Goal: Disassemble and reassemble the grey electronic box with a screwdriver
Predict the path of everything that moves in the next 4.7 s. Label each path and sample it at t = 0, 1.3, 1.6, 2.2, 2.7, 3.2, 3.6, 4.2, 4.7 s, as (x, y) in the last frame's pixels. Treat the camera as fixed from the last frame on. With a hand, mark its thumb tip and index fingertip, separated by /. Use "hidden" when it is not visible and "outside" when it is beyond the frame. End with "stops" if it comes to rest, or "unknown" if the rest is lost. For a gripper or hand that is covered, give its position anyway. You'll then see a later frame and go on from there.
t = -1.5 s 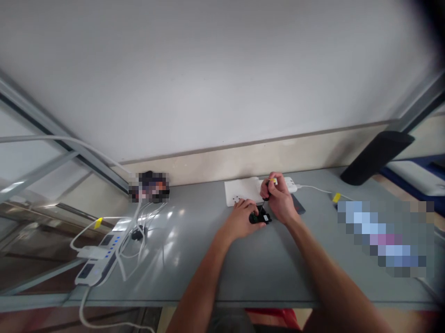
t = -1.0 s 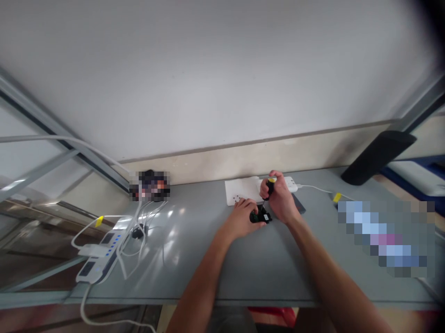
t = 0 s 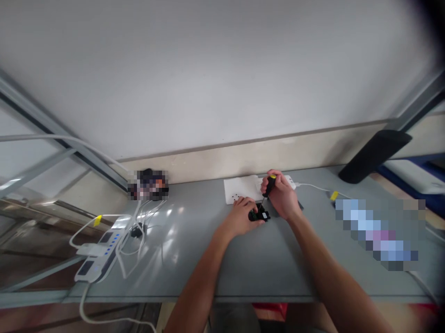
right hand: (278, 175)/(270, 175) (273, 178)/(263, 178) (280, 174)/(274, 181) (276, 176)/(270, 183) (277, 176)/(271, 182) (276, 176)/(270, 181) (274, 177)/(271, 182) (271, 180)/(264, 186) (270, 180)/(270, 180)

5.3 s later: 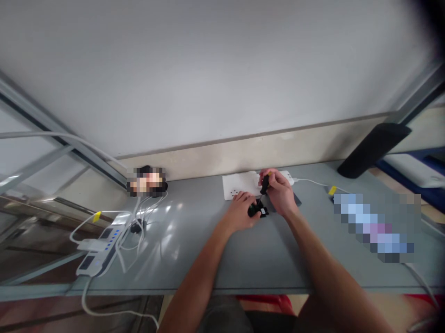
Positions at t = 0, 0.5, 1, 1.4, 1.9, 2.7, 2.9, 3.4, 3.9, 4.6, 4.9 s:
black and yellow screwdriver: (264, 186) (272, 184) (270, 187) (272, 185) (279, 185) (284, 185) (281, 183) (259, 185) (252, 188) (245, 187) (244, 190)
left hand: (260, 214)/(258, 208) (258, 213)/(258, 206) (256, 211)/(258, 207) (256, 211)/(258, 207) (256, 205)/(256, 206) (252, 187)/(252, 186) (246, 188)/(249, 190) (239, 199)/(243, 202) stops
right hand: (270, 174)/(267, 175) (278, 169)/(274, 174) (277, 170)/(274, 176) (279, 169)/(276, 174) (294, 167)/(291, 171) (296, 170)/(295, 175) (294, 167)/(293, 172) (268, 175)/(266, 177) (257, 178)/(253, 178) (249, 177)/(241, 178) (245, 180)/(241, 184)

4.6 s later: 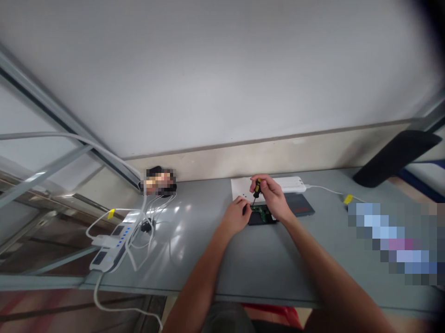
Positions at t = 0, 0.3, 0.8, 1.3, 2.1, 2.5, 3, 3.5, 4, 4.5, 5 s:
right hand: (262, 182)/(252, 182) (257, 185)/(253, 188) (260, 184)/(256, 183) (263, 182)/(259, 179) (261, 184)/(258, 183) (263, 182)/(260, 183) (264, 182)/(257, 181) (266, 181)/(257, 180) (268, 180)/(261, 184) stops

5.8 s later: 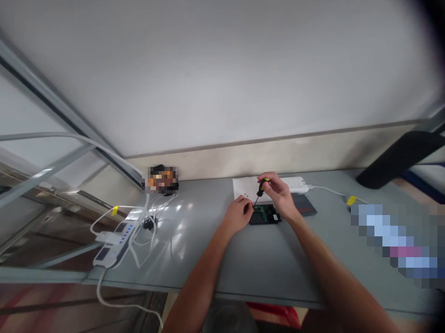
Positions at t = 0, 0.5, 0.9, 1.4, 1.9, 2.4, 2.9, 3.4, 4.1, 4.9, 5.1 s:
black and yellow screwdriver: (261, 190) (262, 191) (263, 190) (264, 189) (284, 181) (319, 212) (277, 216) (294, 226) (308, 244) (319, 233) (318, 231)
green circuit board: (266, 213) (266, 213) (266, 213) (266, 213) (266, 213) (266, 213) (264, 213) (275, 220) (283, 241) stops
grey box base tray: (264, 216) (264, 216) (264, 216) (264, 216) (264, 216) (264, 216) (259, 217) (255, 220) (256, 220) (255, 217) (255, 216)
grey box lid: (304, 204) (304, 204) (304, 204) (304, 204) (304, 204) (304, 204) (304, 204) (304, 204) (304, 204) (295, 217) (295, 216)
left hand: (251, 206)/(255, 208) (251, 205)/(255, 208) (251, 205)/(255, 208) (251, 203)/(256, 204) (253, 205)/(255, 206) (263, 195)/(262, 197) (259, 229)/(257, 207) (254, 230)/(249, 204) (250, 228)/(251, 208) (249, 227)/(248, 205) (250, 226)/(247, 205)
right hand: (265, 183)/(260, 181) (266, 182)/(262, 182) (267, 181)/(262, 179) (267, 182)/(263, 180) (297, 172)/(296, 171) (334, 197)/(330, 196) (272, 221)/(264, 207) (284, 228)/(276, 213) (297, 241)/(287, 235) (310, 227)/(298, 220) (308, 227)/(297, 219)

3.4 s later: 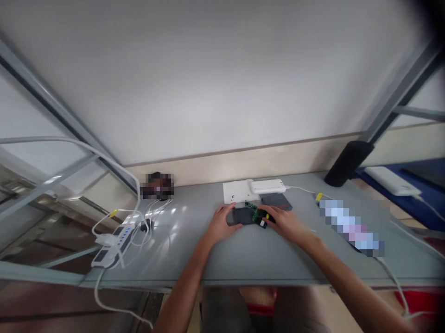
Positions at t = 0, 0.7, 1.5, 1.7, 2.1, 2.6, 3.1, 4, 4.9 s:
black and yellow screwdriver: (271, 219) (282, 233) (291, 223) (290, 222) (287, 222) (286, 220) (287, 220) (286, 230) (260, 220)
green circuit board: (257, 216) (263, 233) (262, 233) (262, 233) (262, 233) (262, 233) (262, 233) (262, 232) (245, 214)
grey box lid: (276, 201) (276, 201) (270, 210) stops
right hand: (264, 221)/(257, 209) (273, 230)/(266, 227) (284, 219)/(275, 215) (283, 219)/(275, 214) (279, 220)/(272, 211) (279, 219)/(271, 208) (278, 219)/(272, 207) (274, 229)/(272, 225) (254, 221)/(251, 215)

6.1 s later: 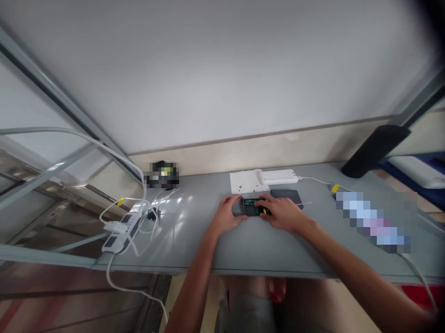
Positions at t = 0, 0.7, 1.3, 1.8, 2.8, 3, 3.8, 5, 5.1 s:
black and yellow screwdriver: (268, 211) (292, 182) (275, 183) (275, 185) (275, 185) (274, 185) (275, 184) (278, 179) (277, 180)
left hand: (246, 218)/(242, 196) (246, 218)/(243, 199) (245, 219)/(242, 200) (250, 190)/(252, 183) (248, 190)/(250, 190) (249, 190)/(250, 190) (249, 190)/(251, 191) (257, 194)/(258, 192) (258, 195)/(258, 190)
right hand: (263, 213)/(257, 207) (284, 177)/(277, 170) (276, 176)/(273, 180) (283, 175)/(276, 182) (284, 175)/(276, 183) (283, 175)/(276, 183) (285, 174)/(277, 183) (285, 176)/(289, 169) (284, 176)/(289, 169)

